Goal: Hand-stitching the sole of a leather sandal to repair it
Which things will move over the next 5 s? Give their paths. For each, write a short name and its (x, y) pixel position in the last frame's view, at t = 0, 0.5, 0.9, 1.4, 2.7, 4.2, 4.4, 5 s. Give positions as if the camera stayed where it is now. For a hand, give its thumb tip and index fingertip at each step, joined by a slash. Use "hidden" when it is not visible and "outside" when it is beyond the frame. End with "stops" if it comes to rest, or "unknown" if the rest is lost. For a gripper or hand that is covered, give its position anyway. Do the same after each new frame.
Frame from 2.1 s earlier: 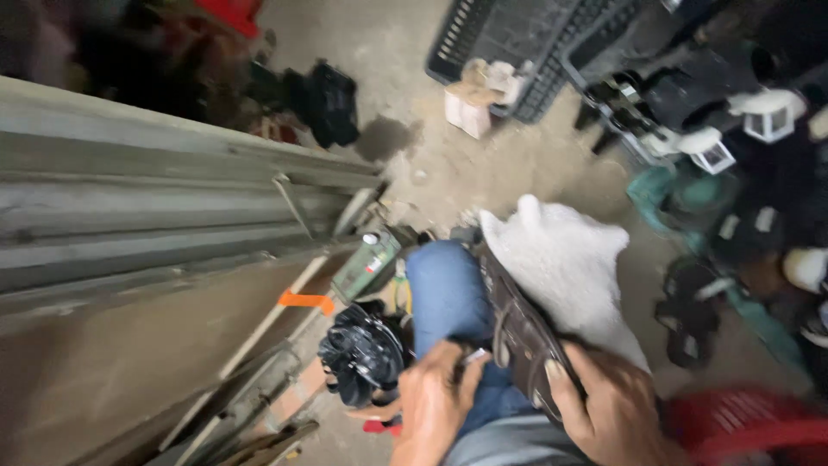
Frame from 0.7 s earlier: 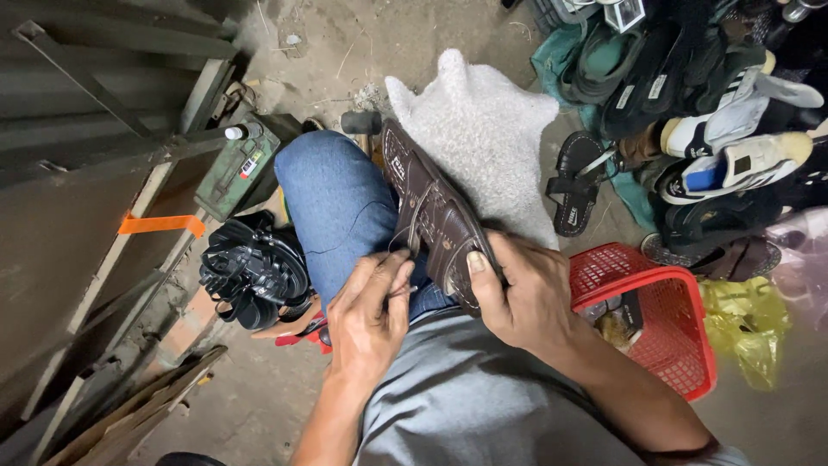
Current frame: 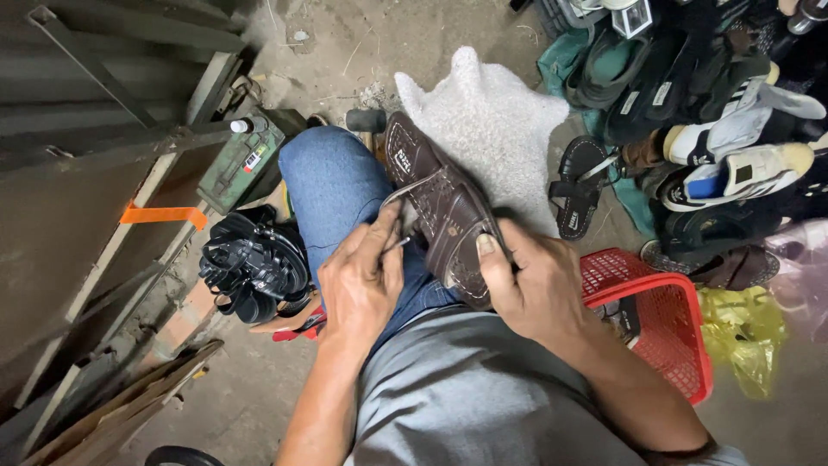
brown leather sandal: (444, 207) (441, 206) (444, 203) (429, 227) (412, 232) (424, 220) (427, 220) (468, 216)
stitching awl: (399, 245) (403, 220) (390, 241) hidden (387, 284) (410, 278) (412, 278) (359, 273)
thin dark thread: (349, 217) (352, 228) (354, 237) (356, 249) hidden (340, 220) stops
left hand: (390, 235)/(397, 209) (414, 202)/(412, 192) (420, 240)/(416, 234) (153, 349)/(191, 368) (391, 276)/(406, 246) (410, 270)/(419, 272) (416, 267)/(422, 273) (383, 253)/(383, 246)
right hand: (489, 237)/(488, 257) (487, 235)/(495, 257) (487, 241)/(494, 250) (601, 183)/(608, 236) (445, 254)/(433, 207) (450, 316)/(494, 292) (445, 322)/(490, 307) (510, 274)/(514, 241)

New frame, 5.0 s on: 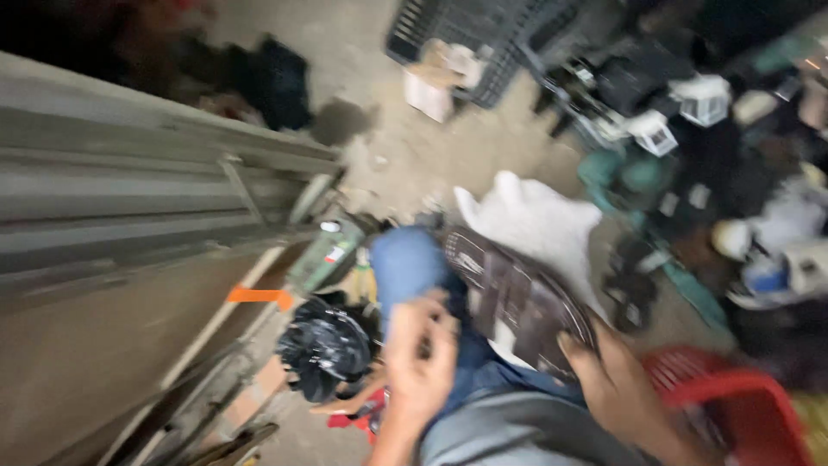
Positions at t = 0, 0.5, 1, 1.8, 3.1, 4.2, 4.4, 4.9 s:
brown leather sandal: (520, 300) (521, 302) (523, 300) (528, 296) (500, 299) (496, 290) stops
stitching awl: (426, 339) (428, 311) (470, 314) (498, 313) hidden hidden hidden hidden
left hand: (446, 323)/(446, 318) (427, 349)/(420, 315) (459, 346)/(468, 315) (488, 348)/(499, 313) (464, 336)/(486, 297) (469, 318)/(491, 296) stops
right hand: (563, 355)/(565, 324) (578, 348)/(572, 352) (575, 350)/(567, 353) (587, 339)/(588, 349) (537, 366)/(527, 300) (529, 353)/(513, 294) stops

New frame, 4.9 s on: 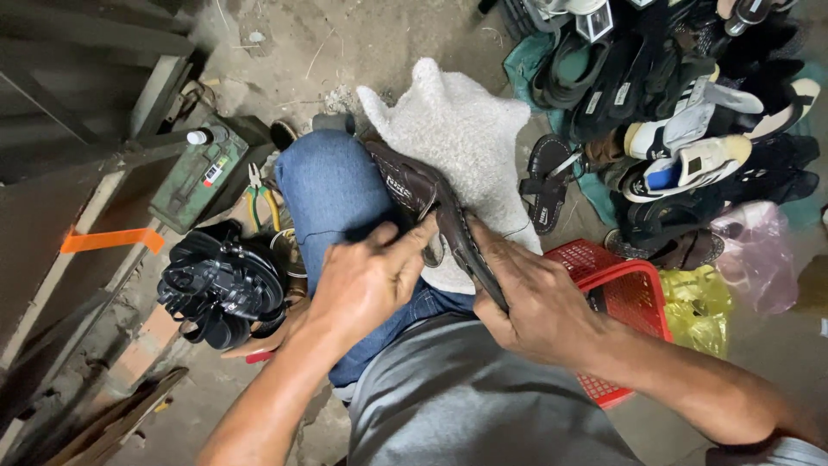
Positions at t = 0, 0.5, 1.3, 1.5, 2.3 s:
brown leather sandal: (440, 217) (439, 221) (392, 255) (410, 254) (401, 259)
left hand: (412, 254)/(435, 224) (410, 246)/(425, 226) (359, 261)/(362, 248) (365, 261)/(358, 243) (371, 256)/(348, 267)
right hand: (487, 285)/(470, 223) (470, 295)/(470, 229) (448, 231)/(450, 225) (474, 285)/(471, 292) (440, 253)/(424, 222)

